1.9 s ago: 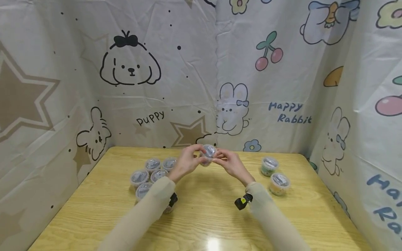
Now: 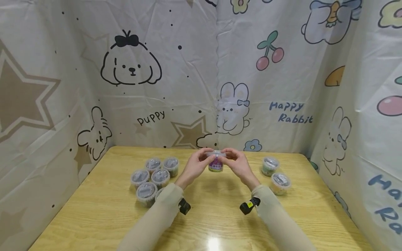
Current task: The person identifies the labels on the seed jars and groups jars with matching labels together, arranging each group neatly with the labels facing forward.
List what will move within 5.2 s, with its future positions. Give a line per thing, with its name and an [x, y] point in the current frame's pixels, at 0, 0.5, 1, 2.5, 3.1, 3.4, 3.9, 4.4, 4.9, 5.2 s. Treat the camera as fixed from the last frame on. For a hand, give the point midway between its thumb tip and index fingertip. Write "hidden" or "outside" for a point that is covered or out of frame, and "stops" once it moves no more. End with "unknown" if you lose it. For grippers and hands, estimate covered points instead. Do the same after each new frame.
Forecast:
clear lidded seed jar with pinkish contents: [216, 160] [215, 162] [215, 163] [225, 167] [232, 172] [236, 174] [243, 178] [256, 186] [270, 196] [278, 201]
left hand: [215, 152] [213, 153] [213, 153] [220, 166] [227, 172] [231, 174] [238, 178] [251, 186] [263, 193] [271, 197]
right hand: [219, 154] [218, 154] [218, 154] [227, 166] [234, 173] [237, 174] [248, 179] [262, 188] [278, 198] [286, 202]

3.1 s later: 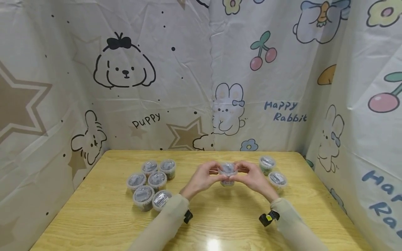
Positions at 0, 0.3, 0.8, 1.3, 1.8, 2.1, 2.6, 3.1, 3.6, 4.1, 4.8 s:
clear lidded seed jar with pinkish contents: [227, 174] [231, 175] [239, 179] [251, 187] [265, 196] [274, 201] [283, 202] [289, 204] stops
left hand: [224, 173] [227, 175] [235, 179] [247, 186] [259, 193] [267, 197] [275, 199] [277, 201] [277, 201] [263, 192] [233, 174]
right hand: [230, 173] [234, 175] [244, 179] [258, 188] [274, 197] [283, 201] [293, 204] [298, 206] [296, 202] [272, 180] [241, 176]

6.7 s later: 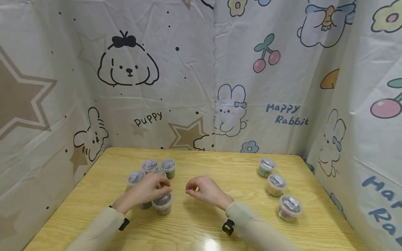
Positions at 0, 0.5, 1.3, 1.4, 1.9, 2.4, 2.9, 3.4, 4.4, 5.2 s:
clear lidded seed jar with purple label: [163, 203] [162, 201] [167, 200] [168, 200] [175, 198] [186, 189] [194, 181] [197, 174] [201, 170] [203, 168]
left hand: [173, 187] [163, 197] [169, 198] [171, 198] [178, 195] [189, 186] [196, 175] [199, 168] [200, 166] [201, 163]
right hand: [186, 189] [170, 195] [173, 201] [175, 201] [182, 199] [193, 189] [198, 177] [203, 170] [206, 166] [209, 165]

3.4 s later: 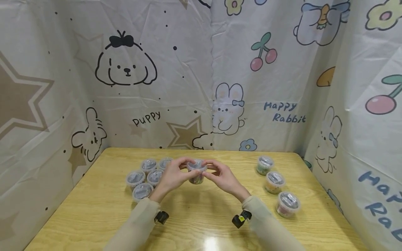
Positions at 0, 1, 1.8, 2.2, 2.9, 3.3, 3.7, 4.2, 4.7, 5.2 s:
clear lidded seed jar with purple label: [196, 172] [200, 169] [202, 167] [202, 167] [204, 170] [203, 169] [202, 170] [202, 169] [204, 169] [204, 173]

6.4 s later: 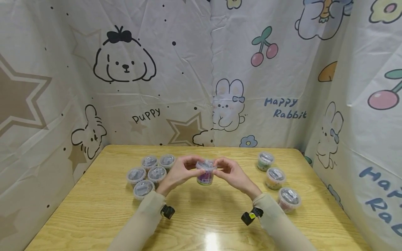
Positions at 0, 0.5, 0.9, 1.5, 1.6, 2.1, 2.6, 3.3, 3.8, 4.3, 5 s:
clear lidded seed jar with purple label: [205, 172] [206, 173] [210, 173] [221, 177] [224, 178] [239, 184] [248, 189] [257, 197] [261, 200] stops
left hand: [204, 165] [205, 167] [209, 168] [219, 174] [222, 175] [236, 185] [245, 187] [255, 194] [258, 198] [258, 199] [238, 184]
right hand: [213, 169] [214, 170] [217, 171] [229, 176] [231, 177] [246, 186] [255, 190] [264, 199] [268, 204] [268, 204] [243, 183]

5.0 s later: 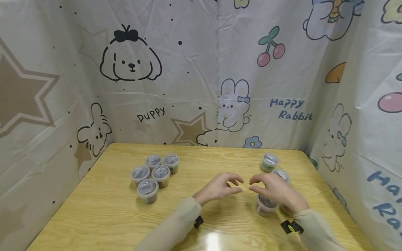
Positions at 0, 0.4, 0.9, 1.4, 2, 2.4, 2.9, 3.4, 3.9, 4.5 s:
clear lidded seed jar with dark contents: [148, 190] [148, 190] [148, 190] [148, 190] [148, 190] [148, 190] [150, 191] [151, 192] [157, 191] [165, 189]
left hand: [242, 185] [228, 178] [211, 174] [192, 174] [164, 177] [152, 182] [147, 187] [145, 194] [152, 192] [162, 188]
right hand: [247, 184] [233, 180] [220, 179] [206, 179] [188, 186] [174, 188] [160, 190] [156, 193] [161, 193] [170, 191]

